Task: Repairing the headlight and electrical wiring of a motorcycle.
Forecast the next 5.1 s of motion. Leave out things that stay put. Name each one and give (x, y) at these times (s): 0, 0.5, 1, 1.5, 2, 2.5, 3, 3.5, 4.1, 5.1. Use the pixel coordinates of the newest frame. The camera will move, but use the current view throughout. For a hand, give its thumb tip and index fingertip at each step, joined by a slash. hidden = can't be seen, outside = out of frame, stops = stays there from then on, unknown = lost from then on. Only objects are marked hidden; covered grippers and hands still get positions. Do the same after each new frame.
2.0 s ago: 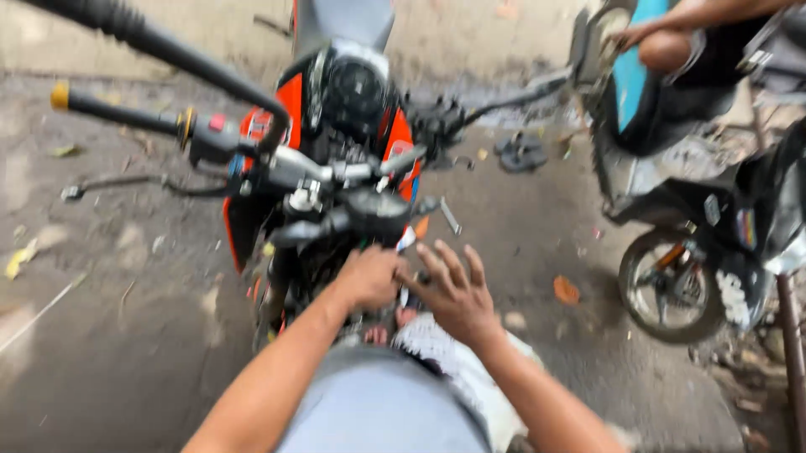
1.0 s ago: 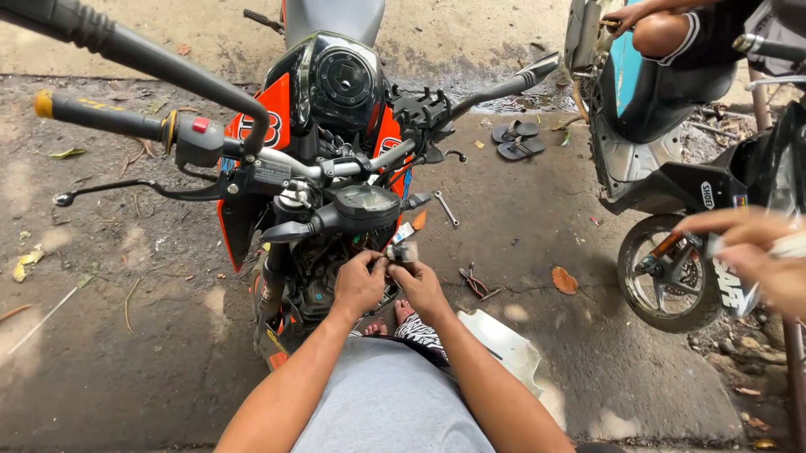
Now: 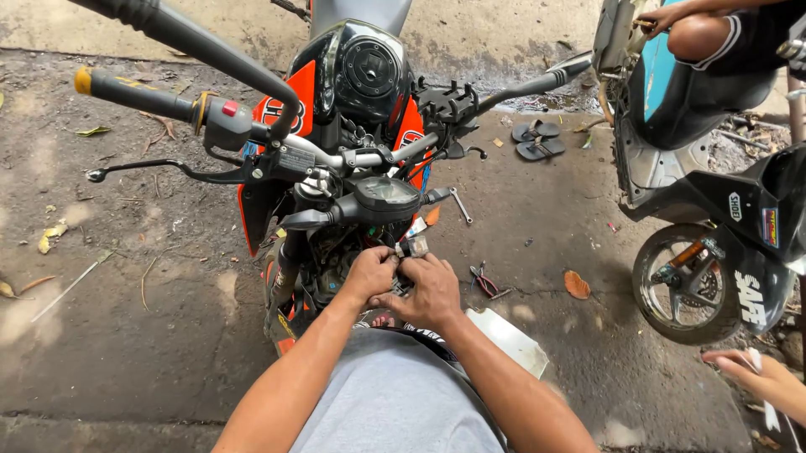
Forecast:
relay with white socket and yellow wire: (414, 247) (409, 266) (425, 272) (396, 271) (409, 262) (434, 267) (434, 267) hidden hidden hidden
relay with black socket and blue wire: hidden hidden (356, 281) (317, 257) (325, 272) (354, 286) (364, 291) hidden hidden hidden
left hand: (398, 258)/(402, 257) (400, 295)/(397, 289) (363, 287)/(359, 277) (334, 257)/(325, 237) (339, 279)/(322, 266) (361, 297)/(353, 278) (372, 303)/(377, 284) (394, 274)/(386, 277) (388, 250)/(382, 260) (369, 254)/(380, 243)
right hand: (375, 298)/(405, 280) (409, 296)/(426, 248) (425, 289)/(434, 262) (402, 293)/(410, 269) (407, 262)/(404, 259) (383, 249)/(382, 246) (402, 247)/(401, 240) (396, 257)/(399, 247) (419, 280)/(408, 249) (406, 245)/(402, 239)

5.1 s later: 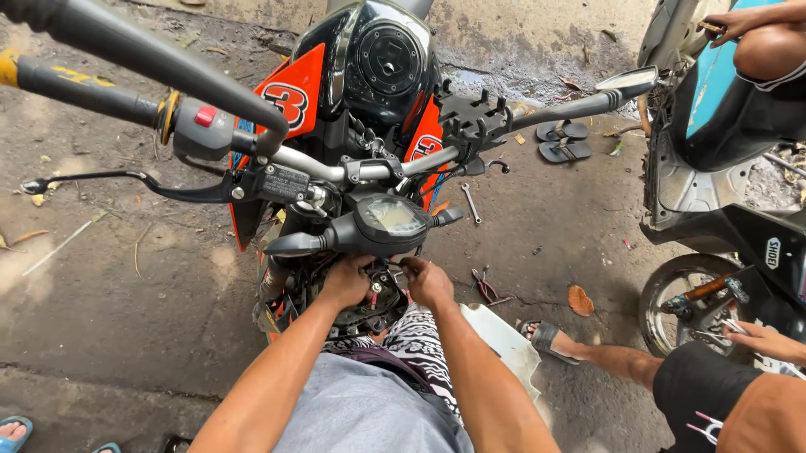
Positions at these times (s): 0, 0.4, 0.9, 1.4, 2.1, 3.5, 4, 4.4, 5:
relay with white socket and yellow wire: hidden hidden hidden hidden hidden (325, 305) (359, 318) stops
left hand: (362, 271)/(376, 258) (365, 264)/(363, 255) (365, 264)/(366, 260) (364, 260)/(364, 263) (340, 268)/(341, 269) (339, 279)/(325, 273) (344, 276)/(331, 274) (349, 284)/(329, 279) (319, 294)/(291, 279)
right hand: (402, 271)/(399, 261) (385, 265)/(379, 264) (387, 271)/(394, 270) (380, 277)/(387, 265) (377, 276)/(384, 267) (386, 262)/(396, 251) (380, 247)/(397, 238) (393, 260)/(401, 256) (429, 303)/(425, 296)

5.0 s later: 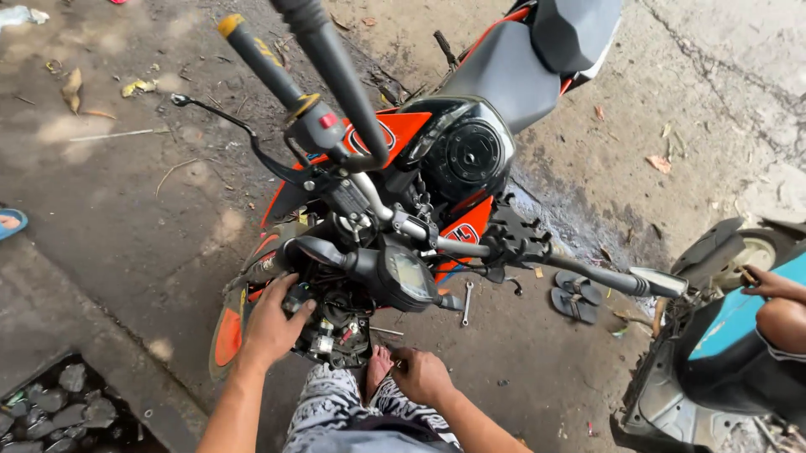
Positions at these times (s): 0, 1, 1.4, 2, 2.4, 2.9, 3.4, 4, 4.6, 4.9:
black headlight assembly: (330, 340) (330, 340) (336, 375) (367, 374) (363, 371) (367, 365) (365, 350) (355, 337) stops
relay with white socket and yellow wire: (324, 344) (324, 344) (324, 344) (324, 344) (340, 337) (402, 334) (391, 316) stops
relay with black socket and blue wire: (297, 297) (302, 293) (302, 293) (302, 293) (314, 286) (328, 277) (325, 268) hidden hidden hidden
right hand: (396, 368)/(394, 361) (371, 319)/(368, 317) (390, 300)/(392, 292) (393, 347)/(383, 343) (355, 336)/(336, 335) (400, 337)/(403, 333) (388, 318)/(395, 311) (391, 318)/(399, 309) (385, 317)/(394, 302) (387, 317)/(398, 310)

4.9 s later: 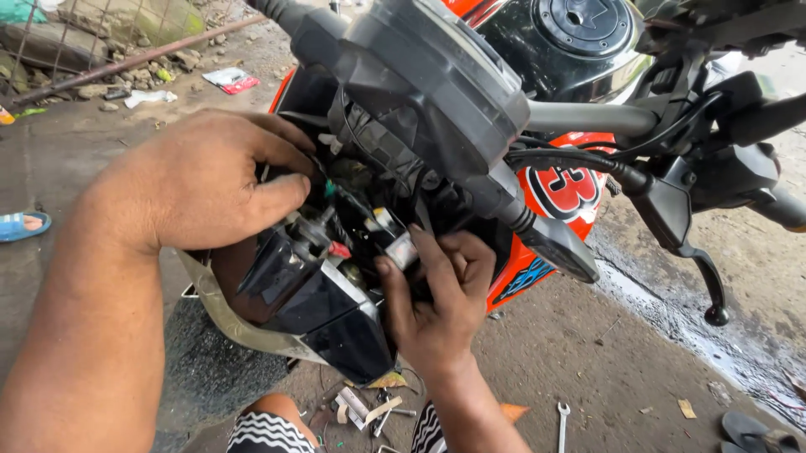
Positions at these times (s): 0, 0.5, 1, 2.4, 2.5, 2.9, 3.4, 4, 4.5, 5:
black headlight assembly: (296, 292) (299, 286) (284, 281) (292, 281) (294, 282) (306, 264) (315, 242) (338, 252) (293, 262) (278, 270)
relay with white socket and yellow wire: (397, 244) (402, 223) (400, 214) (407, 236) (408, 239) (408, 239) (408, 239) (408, 239) (408, 239) (401, 240)
left hand: (301, 184)/(318, 183) (301, 171)/(297, 188) (287, 169)/(328, 166) (312, 173)/(293, 117) (321, 173)/(297, 110) (315, 174)/(282, 129) (295, 59)/(284, 72) (398, 179)/(321, 120) (392, 377)/(284, 282) (376, 385)/(255, 287)
right hand: (389, 261)/(419, 232) (403, 238)/(420, 230) (404, 230)/(410, 219) (411, 254)/(425, 229) (441, 277)/(458, 239) (367, 323)/(443, 211) (418, 266)/(433, 219) (388, 331)/(457, 243) (482, 331)/(460, 254) (413, 258)/(421, 228)

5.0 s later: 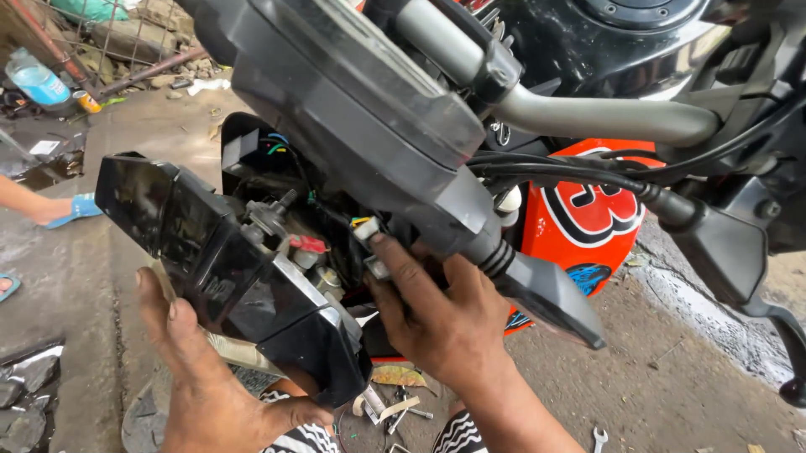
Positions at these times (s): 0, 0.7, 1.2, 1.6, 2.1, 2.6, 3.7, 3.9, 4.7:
black headlight assembly: (233, 277) (230, 271) (245, 252) (261, 245) (256, 241) (252, 252) (243, 273) (241, 270) (233, 271)
relay with white socket and yellow wire: (373, 249) (384, 264) (384, 245) (386, 251) (390, 258) (393, 265) (380, 240) (376, 235) (387, 248)
left hand: (328, 411)/(167, 305) (337, 413)/(186, 295) (353, 404)/(199, 279) (362, 392)/(220, 258) (365, 392)/(226, 243) (340, 405)/(208, 273) (282, 320)/(185, 292) (190, 305)/(146, 267) (331, 400)/(186, 301)
right hand: (379, 273)/(383, 241) (370, 270)/(386, 245) (396, 277)/(398, 256) (410, 282)/(409, 259) (380, 319)/(477, 224) (402, 305)/(413, 293) (386, 279)/(379, 255) (379, 255)/(376, 252) (391, 292)/(377, 275)

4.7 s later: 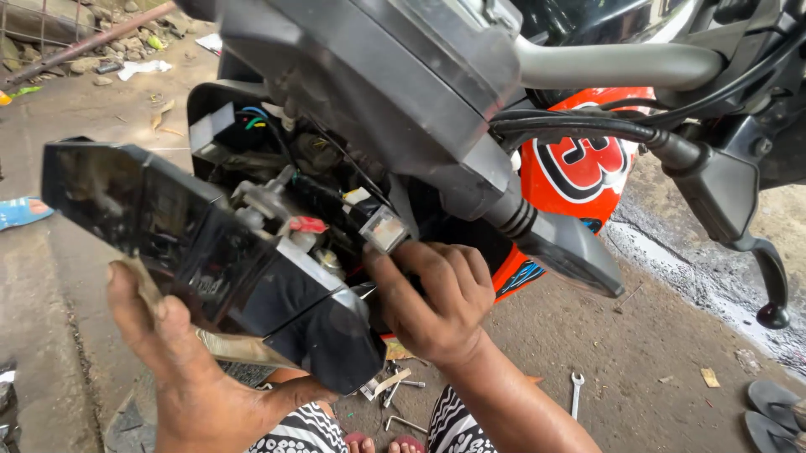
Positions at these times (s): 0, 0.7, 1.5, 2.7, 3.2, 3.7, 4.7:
black headlight assembly: (214, 264) (223, 248) (238, 237) (249, 226) (214, 179) (238, 233) (199, 190)
relay with white socket and yellow wire: (378, 224) (357, 236) (374, 223) hidden hidden hidden hidden
left hand: (335, 386)/(167, 303) (341, 364)/(165, 277) (331, 333)/(188, 254) (105, 183)/(111, 95) (131, 181)/(180, 123) (112, 51)/(141, 129) outside/(89, 26)
right hand: (390, 268)/(373, 253) (393, 289)/(392, 276) (380, 242)/(393, 225) (359, 317)/(412, 211) unknown

